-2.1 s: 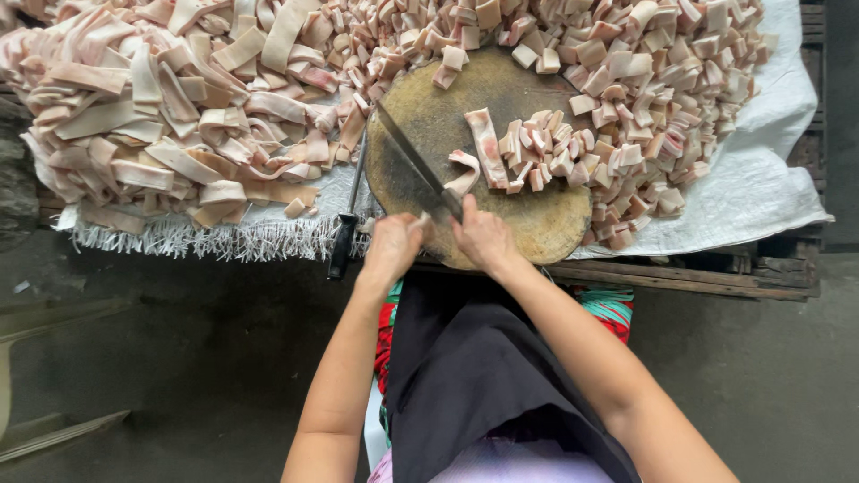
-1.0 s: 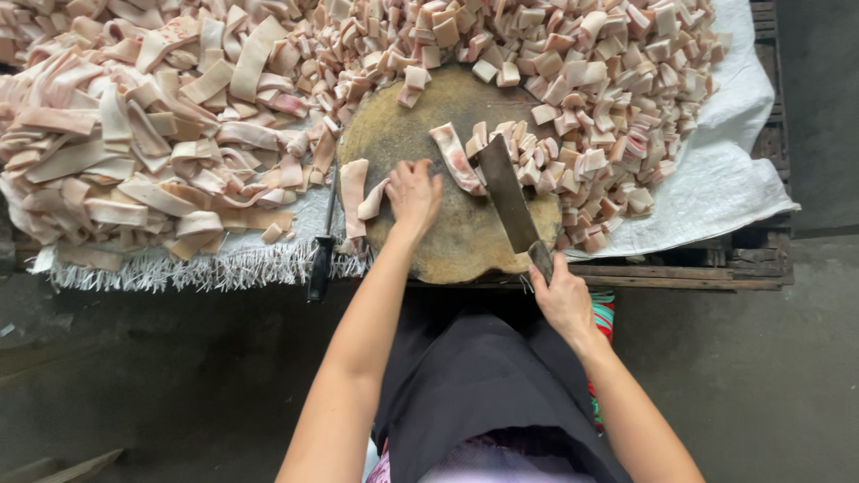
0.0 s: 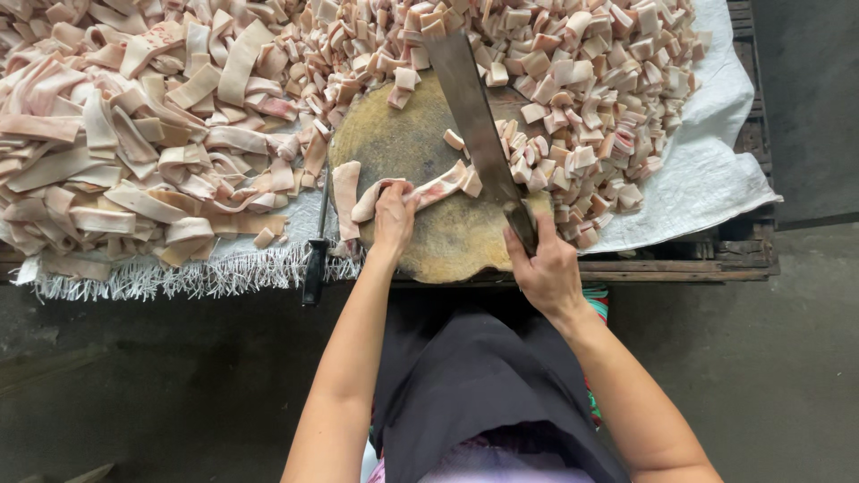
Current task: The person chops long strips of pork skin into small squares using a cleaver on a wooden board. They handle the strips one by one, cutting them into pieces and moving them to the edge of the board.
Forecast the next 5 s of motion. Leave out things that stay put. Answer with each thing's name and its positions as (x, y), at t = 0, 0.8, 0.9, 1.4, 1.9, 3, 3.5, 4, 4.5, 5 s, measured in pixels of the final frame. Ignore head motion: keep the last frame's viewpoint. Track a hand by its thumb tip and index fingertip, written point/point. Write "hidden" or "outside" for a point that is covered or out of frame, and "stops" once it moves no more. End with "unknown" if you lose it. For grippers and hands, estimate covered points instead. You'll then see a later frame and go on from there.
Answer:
cleaver: (474, 121) (440, 162) (446, 173) (435, 175) (437, 137) (480, 201) (426, 145) (442, 106) (439, 118) (431, 172)
curved pork skin strip: (370, 196) (370, 196) (370, 196) (370, 196) (370, 196) (436, 191) (429, 203) stops
left hand: (415, 197)/(409, 187) (412, 199)/(405, 181) (413, 200)/(406, 193) (418, 198)/(415, 193) (423, 199)/(417, 197) (419, 195)/(418, 188) (408, 220)/(398, 210) (413, 212)/(405, 211) stops
right hand: (509, 233)/(524, 220) (466, 227)/(486, 217) (478, 232)/(495, 222) (463, 234)/(481, 225) (466, 228)/(484, 217) (508, 266)/(524, 265) (464, 236)/(484, 219) (470, 219)/(487, 208) (474, 220)/(491, 210) (466, 239)/(483, 235)

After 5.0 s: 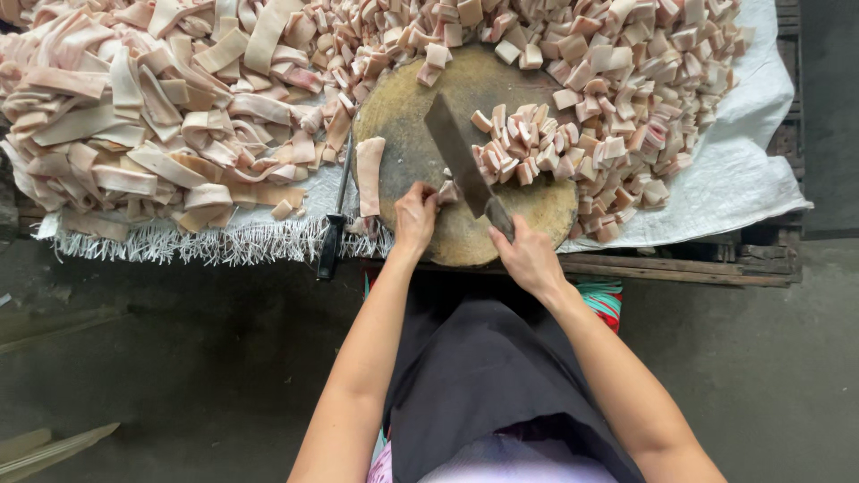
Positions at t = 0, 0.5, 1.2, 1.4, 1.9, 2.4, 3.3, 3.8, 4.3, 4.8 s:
cleaver: (462, 158) (458, 215) (507, 158) (490, 96) (495, 109) (482, 163) (460, 107) (478, 162) (456, 187) (506, 157)
flat pale pork skin strip: (369, 174) (366, 164) (445, 189) (445, 190) (446, 193) (440, 199) (448, 192) (434, 192) hidden hidden
left hand: (432, 196)/(432, 193) (373, 192)/(357, 174) (422, 204)/(420, 196) (422, 204)/(414, 194) (423, 201)/(419, 196) (425, 200)/(422, 196) (420, 191)/(420, 182) (431, 192)/(425, 180) (317, 152)/(309, 140) (350, 129)/(329, 114)
right hand: (492, 229)/(509, 227) (500, 271)/(517, 262) (529, 240)/(544, 237) (509, 220)/(528, 208) (518, 207)/(533, 206) (508, 225)/(526, 222) (490, 216)/(506, 209) (496, 230)/(506, 237) (498, 245)/(515, 239) (526, 224)/(546, 223)

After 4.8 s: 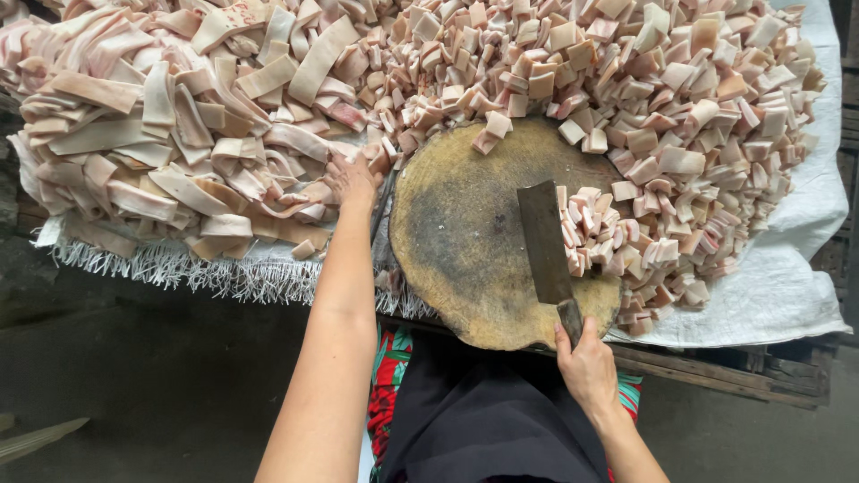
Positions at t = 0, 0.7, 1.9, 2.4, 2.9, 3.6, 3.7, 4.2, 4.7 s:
cleaver: (546, 248) (545, 248) (548, 261) (547, 263) (549, 264) (547, 261) (547, 260) (537, 208) (536, 228)
long tapered pork skin strip: hidden (353, 297) (587, 443) (587, 443) (587, 443) (561, 340) (526, 323) (505, 306) (490, 289)
curled pork skin strip: hidden hidden (427, 249) (470, 256) (411, 211) (397, 219) stops
left hand: (380, 176)/(361, 158) (348, 193)/(334, 189) (426, 252)/(438, 245) (473, 271)/(471, 251) (415, 227)/(404, 214) (482, 252)/(478, 254) (468, 252)/(456, 255) (444, 259)/(438, 252) (444, 260)/(439, 254)
right hand: (558, 326)/(579, 326) (556, 325)/(578, 322) (558, 340)/(580, 339) (558, 342)/(580, 340) (559, 342)/(581, 340) (558, 339)/(579, 337) (559, 341)/(578, 338) (549, 330)/(567, 318) (548, 323)/(564, 314)

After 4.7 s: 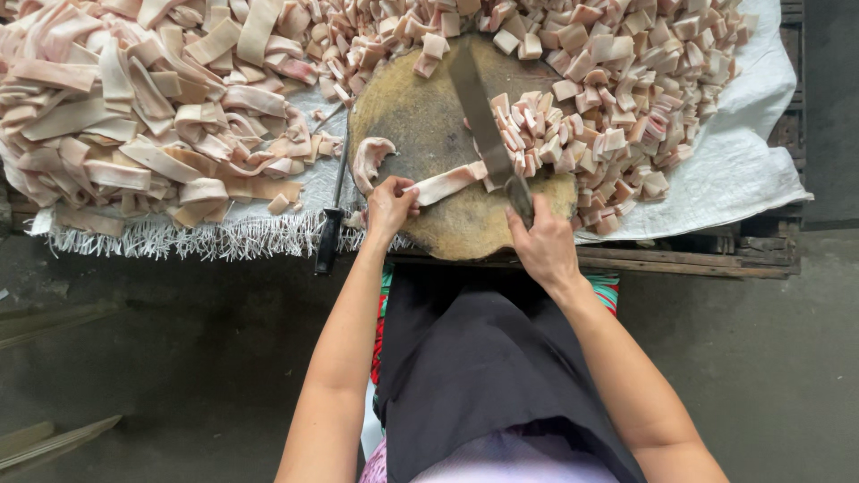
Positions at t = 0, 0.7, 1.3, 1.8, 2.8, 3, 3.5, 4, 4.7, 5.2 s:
cleaver: (483, 121) (473, 89) (472, 93) (473, 142) (486, 170) (457, 104) (464, 118) (449, 165) (429, 162) (530, 150)
curled pork skin strip: (368, 158) (368, 158) (368, 158) (368, 158) (438, 178) (438, 179) (433, 179) (429, 184) (426, 183) (454, 188)
left hand: (416, 188)/(412, 184) (425, 185)/(421, 180) (430, 187)/(429, 180) (407, 180)/(402, 168) (415, 175)/(409, 176) (417, 176)/(411, 176) (416, 182)/(411, 181) (417, 185)/(411, 183) (414, 187)/(406, 179) (419, 165)/(414, 158)
right hand: (509, 209)/(525, 202) (494, 206)/(512, 199) (495, 214)/(511, 207) (500, 226)/(516, 225) (510, 238)/(524, 236) (496, 216)/(512, 200) (495, 197)/(511, 197) (481, 232)/(499, 227) (465, 232)/(484, 223) (541, 239)/(556, 230)

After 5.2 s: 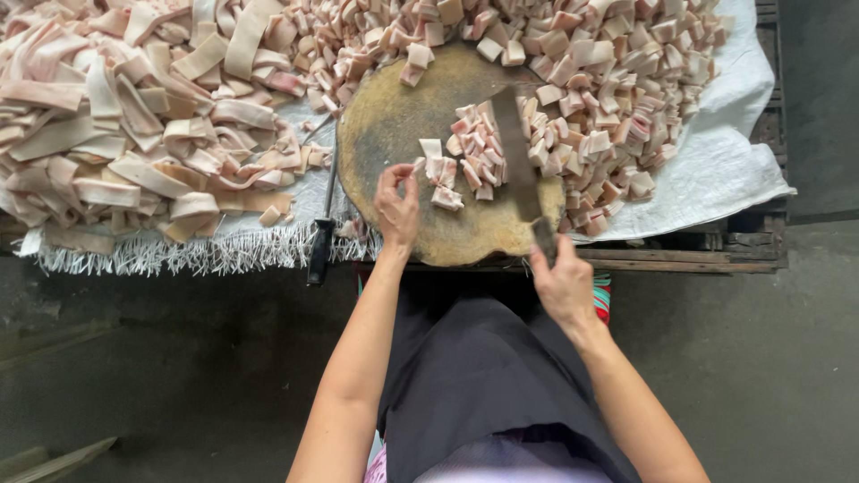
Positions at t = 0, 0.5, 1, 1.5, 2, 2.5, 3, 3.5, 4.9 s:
cleaver: (519, 161) (566, 158) (476, 66) (467, 32) (539, 120) (539, 122) (522, 108) (515, 169) (496, 126)
small heap of chopped pork skin squares: (483, 150) (522, 119) (412, 4) outside (413, 16) hidden hidden hidden hidden
bunch of pork skin strips: hidden hidden hidden hidden (244, 38) (244, 38) (244, 38) (258, 36) (275, 124)
left hand: (412, 177)/(407, 170) (533, 185)/(507, 137) (424, 83)/(429, 28) (377, 41)/(373, 9) (482, 84)/(473, 39) (424, 17)/outside (338, 62)/(330, 45) (292, 43)/outside (167, 60)/(114, 55)
right hand: (533, 248)/(548, 238) (558, 236)/(576, 235) (483, 141)/(502, 140) (489, 104)/(505, 102) (544, 194)/(561, 188) (545, 190)/(563, 183) (535, 185)/(545, 196) (522, 236)/(541, 224) (503, 191)/(523, 193)

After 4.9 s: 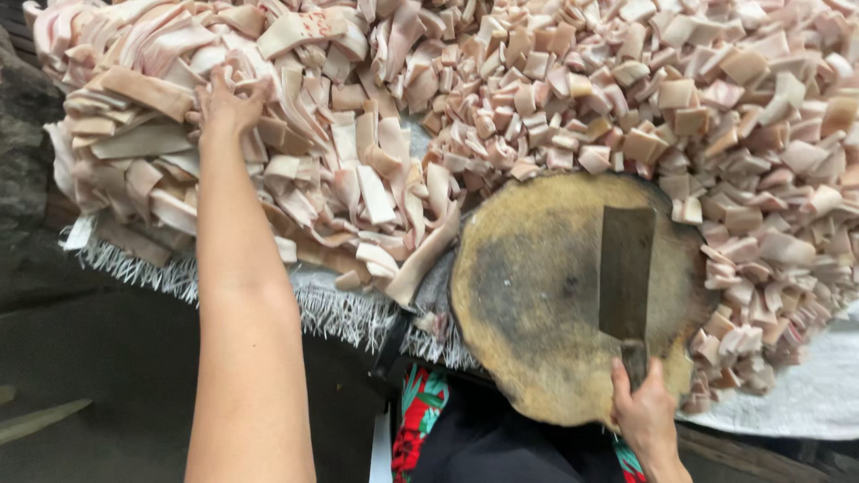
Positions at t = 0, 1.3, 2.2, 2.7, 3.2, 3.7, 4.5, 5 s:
cleaver: (625, 279) (625, 273) (635, 273) (652, 298) (654, 324) (649, 323) (640, 326) (659, 333)
bunch of pork skin strips: (362, 174) (375, 190) (427, 187) (438, 256) (453, 335) stops
pointed pink pork skin strip: hidden hidden hidden hidden (446, 191) (537, 258) (557, 302) (557, 302)
short pale pork skin strip: hidden hidden hidden hidden hidden hidden (327, 296) (456, 268)
left hand: (270, 82)/(211, 57) (413, 199)/(390, 181) (424, 165)/(408, 162) (454, 252)/(446, 206) (438, 235)/(450, 197) (561, 302)/(535, 265) (345, 304)/(311, 296) (458, 288)/(453, 255)
right hand: (615, 364)/(633, 368) (611, 359)/(636, 356) (621, 359)/(642, 357) (655, 401)/(670, 393) (644, 411)/(667, 406) (640, 407)/(662, 403) (636, 411)/(659, 402) (650, 416)/(671, 411)

